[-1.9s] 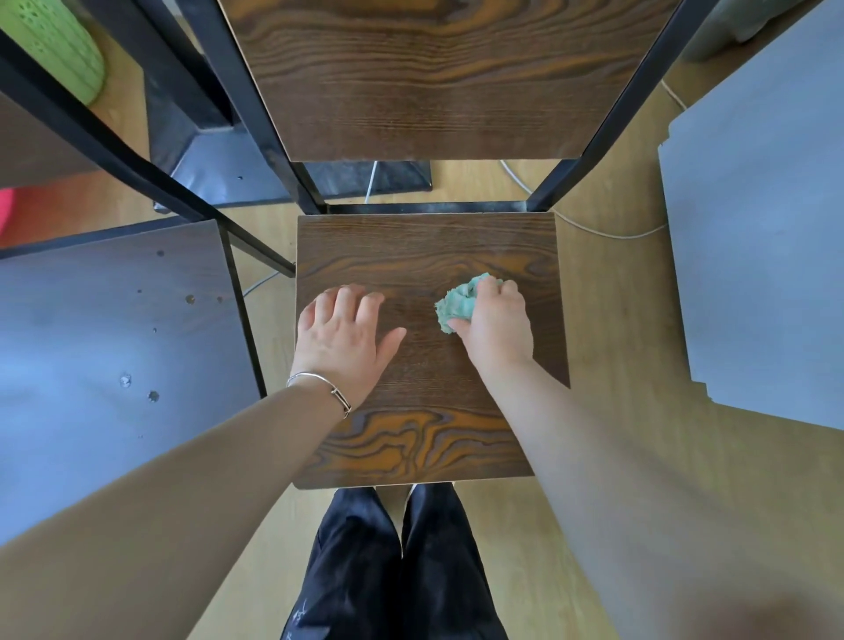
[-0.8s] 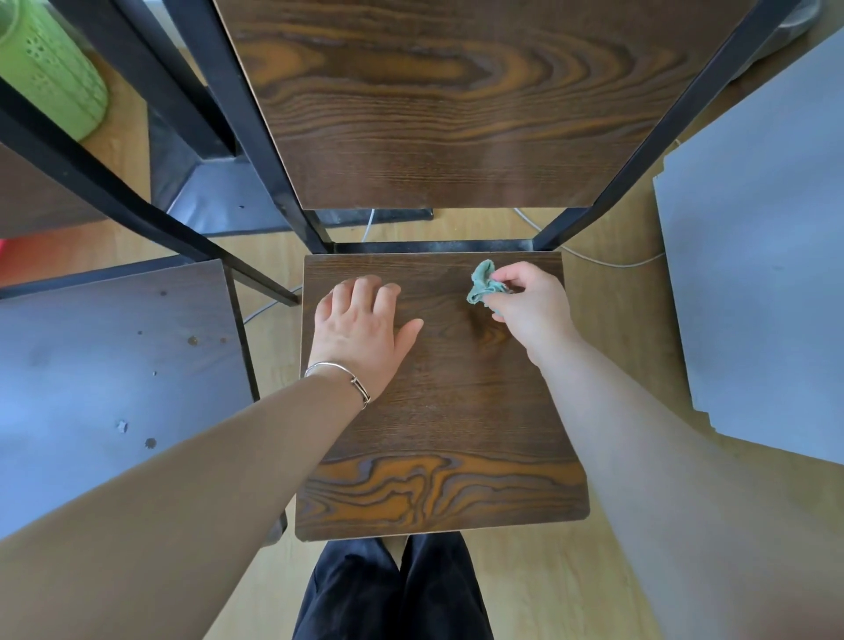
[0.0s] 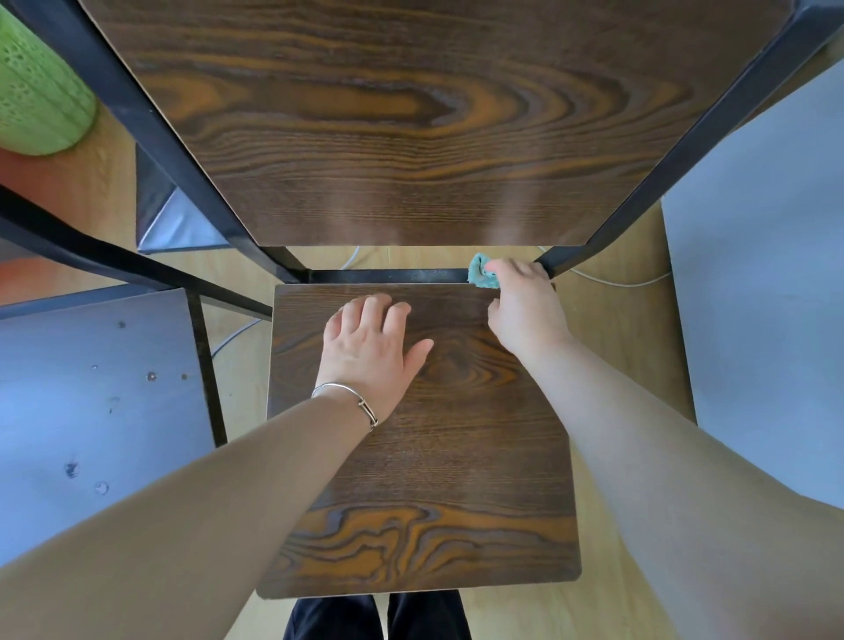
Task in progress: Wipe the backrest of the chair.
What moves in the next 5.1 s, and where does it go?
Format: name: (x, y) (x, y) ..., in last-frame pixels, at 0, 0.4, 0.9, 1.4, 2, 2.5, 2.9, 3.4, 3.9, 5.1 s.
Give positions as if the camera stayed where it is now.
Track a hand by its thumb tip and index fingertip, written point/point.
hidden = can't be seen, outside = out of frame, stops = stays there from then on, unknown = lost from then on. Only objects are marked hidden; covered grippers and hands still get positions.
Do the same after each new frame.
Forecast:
green patterned cleaning cloth: (484, 272) (483, 272) (457, 275) (315, 275) (387, 372) (527, 302) (495, 321) (491, 302) (344, 375) (447, 451)
left hand: (424, 338)/(401, 302) (432, 331)/(410, 295) (406, 336)/(384, 303) (296, 339)/(276, 314) (310, 367)/(291, 336) (340, 371)/(322, 339) (336, 369)/(319, 336) (317, 368)/(299, 335) (293, 387)/(277, 351) (352, 505)/(330, 458)
right hand: (491, 300)/(491, 265) (482, 300)/(488, 263) (441, 292)/(459, 259) (311, 282)/(312, 254) (400, 388)/(389, 372) (531, 314)/(529, 285) (494, 329)/(502, 310) (494, 304)/(503, 286) (359, 391)/(343, 376) (463, 464)/(446, 443)

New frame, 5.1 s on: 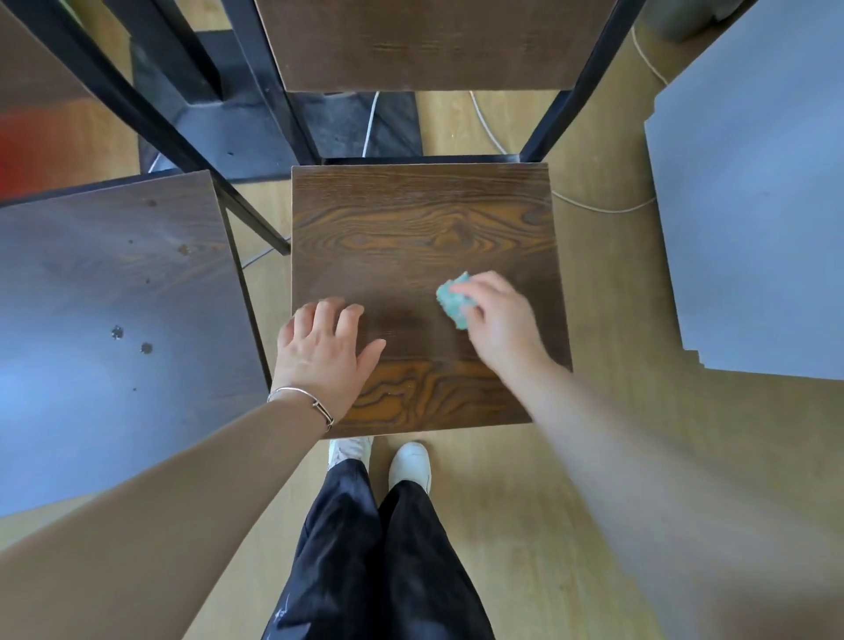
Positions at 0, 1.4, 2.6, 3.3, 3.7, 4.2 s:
green patterned cleaning cloth: (456, 301) (366, 391) (389, 370) (509, 402) (336, 418) (316, 428)
left hand: (376, 339)/(353, 309) (299, 383)/(277, 355) (273, 411)/(256, 380) (251, 406)/(236, 373) (208, 433)/(195, 396) (178, 452)/(168, 414)
right hand: (471, 310)/(455, 295) (384, 392)/(361, 380) (407, 379)/(384, 367) (515, 415)/(506, 392) (348, 430)/(330, 412) (329, 439)/(310, 421)

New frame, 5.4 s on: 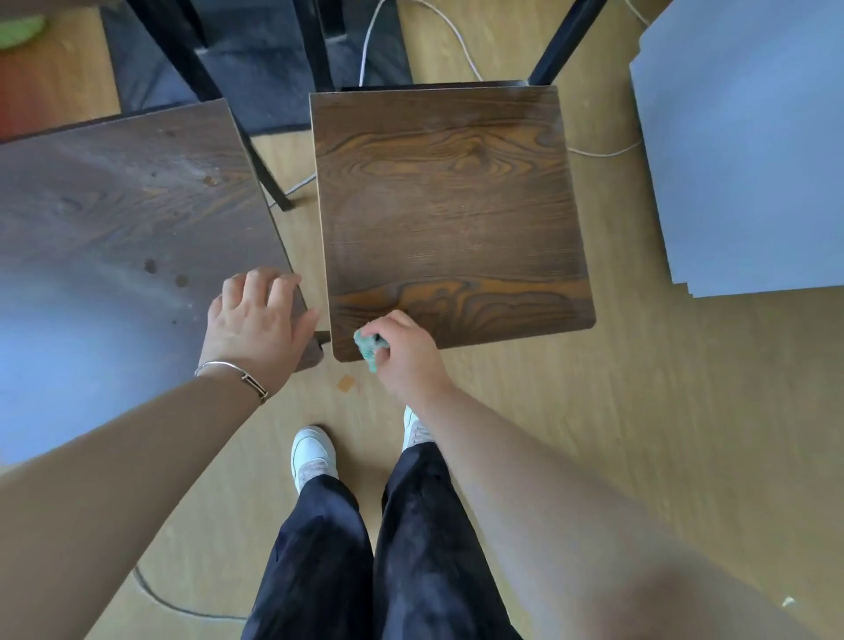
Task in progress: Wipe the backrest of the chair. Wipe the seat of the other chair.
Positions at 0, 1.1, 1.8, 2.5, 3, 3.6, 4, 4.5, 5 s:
green patterned cleaning cloth: (371, 348) (283, 341) outside (12, 336) (92, 338) (91, 305) (87, 324) (130, 342) (131, 356)
left hand: (313, 309)/(290, 283) (200, 353)/(173, 326) outside outside (5, 357)/(17, 347) (57, 332)/(54, 321) (77, 334)/(74, 332) (88, 365)/(85, 356) (116, 389)/(118, 380)
right hand: (386, 355)/(367, 338) (287, 339)/(290, 318) outside/(6, 298) (88, 322)/(91, 300) (162, 308)/(152, 315) (110, 296)/(111, 306) (97, 306)/(94, 322) (175, 301)/(195, 318) (147, 309)/(138, 310)

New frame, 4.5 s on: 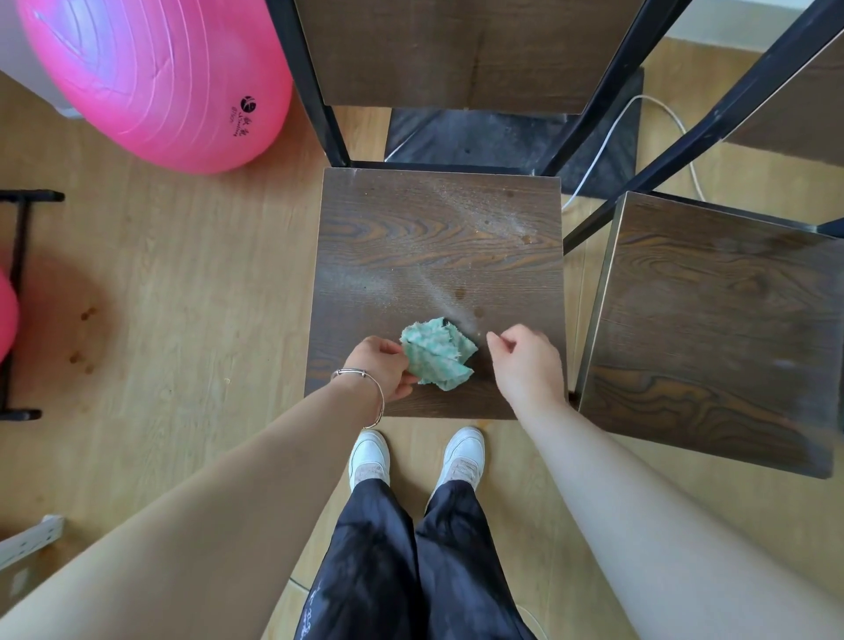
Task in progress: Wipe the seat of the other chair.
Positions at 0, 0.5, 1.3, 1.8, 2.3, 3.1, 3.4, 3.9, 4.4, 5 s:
green patterned cleaning cloth: (438, 352) (428, 362) (472, 191) (440, 336) (439, 314) (383, 317) (341, 253) (317, 197) (316, 391) (350, 184)
left hand: (401, 359)/(403, 352) (413, 386)/(414, 378) (387, 216)/(387, 213) (386, 367)/(394, 364) (351, 317)/(345, 292) (311, 349)/(297, 326) (274, 323)/(262, 301) (253, 292)/(249, 271) (238, 367)/(244, 342) (285, 276)/(279, 263)
right hand: (495, 335)/(499, 352) (453, 328)/(440, 325) (559, 212)/(552, 217) (509, 369)/(499, 365) (484, 319)/(499, 326) (391, 344)/(383, 331) (348, 258)/(346, 250) (323, 198)/(329, 188) (327, 404)/(319, 398) (360, 180)/(364, 181)

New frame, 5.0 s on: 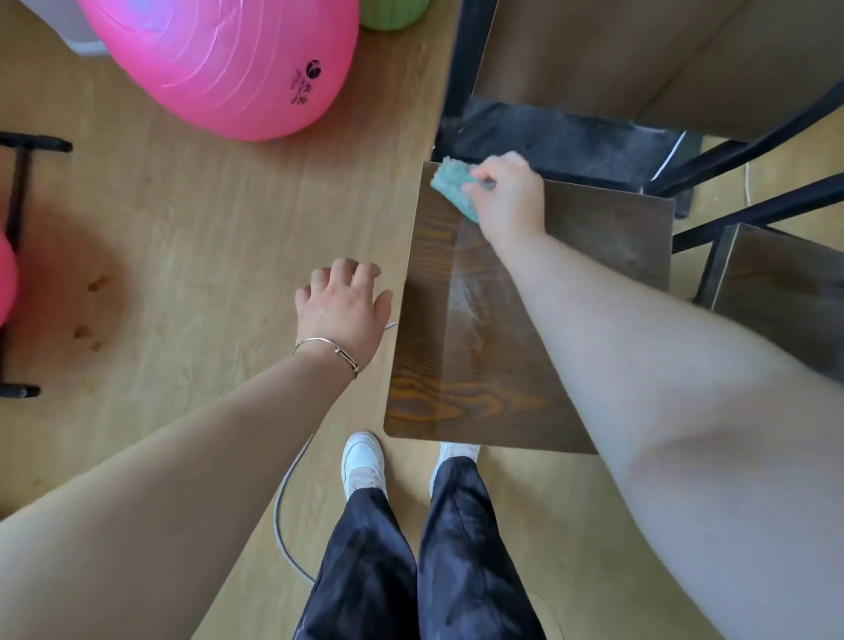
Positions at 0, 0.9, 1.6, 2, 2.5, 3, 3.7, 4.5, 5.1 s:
green patterned cleaning cloth: (456, 186) (426, 425) (492, 162) (484, 255) (456, 439) (527, 169) (505, 360) (432, 198) (417, 239)
left hand: (384, 287)/(372, 269) (389, 355)/(375, 339) (419, 280)/(402, 266) (417, 299)/(399, 287) (418, 376)/(402, 360) (461, 290)/(442, 279) (448, 340)/(431, 327) (357, 298)/(344, 288) (353, 321)/(342, 313)
right hand: (471, 183)/(472, 184) (433, 441)/(425, 439) (501, 156)/(511, 152) (486, 258)/(493, 265) (460, 466)/(462, 464) (538, 162)/(545, 164) (500, 368)/(521, 376) (437, 189)/(443, 206) (424, 231)/(435, 239)

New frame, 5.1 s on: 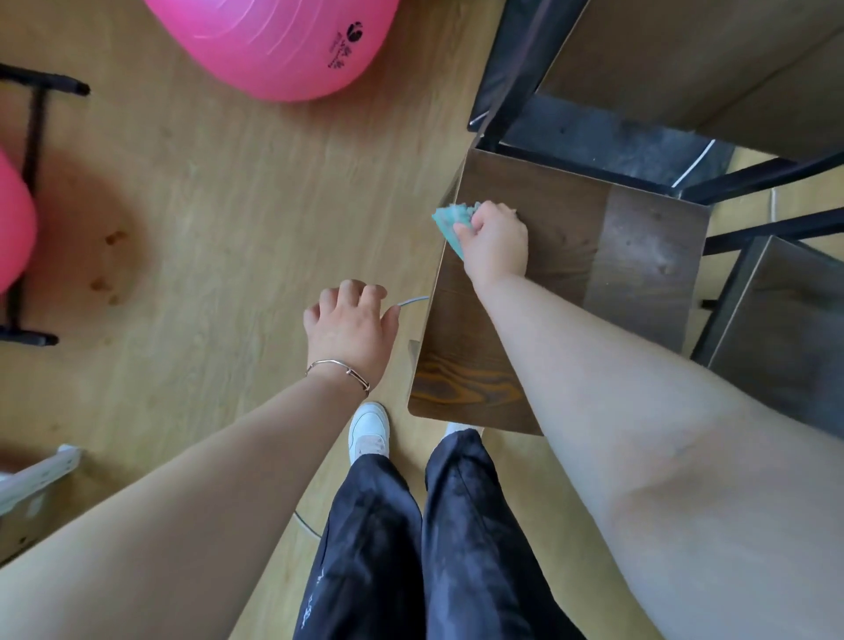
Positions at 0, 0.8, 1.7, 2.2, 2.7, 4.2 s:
green patterned cleaning cloth: (455, 226) (515, 304) (574, 314) (531, 421) (634, 222) (645, 288)
left hand: (390, 304)/(378, 294) (434, 354)/(419, 336) (541, 313)/(522, 294) (517, 398)/(499, 375) (573, 311)/(551, 292) (560, 311)/(541, 288)
right hand: (463, 219)/(473, 227) (519, 309)/(529, 322) (570, 323)/(589, 329) (530, 434)/(537, 436) (647, 220)/(648, 231) (653, 290)/(658, 303)

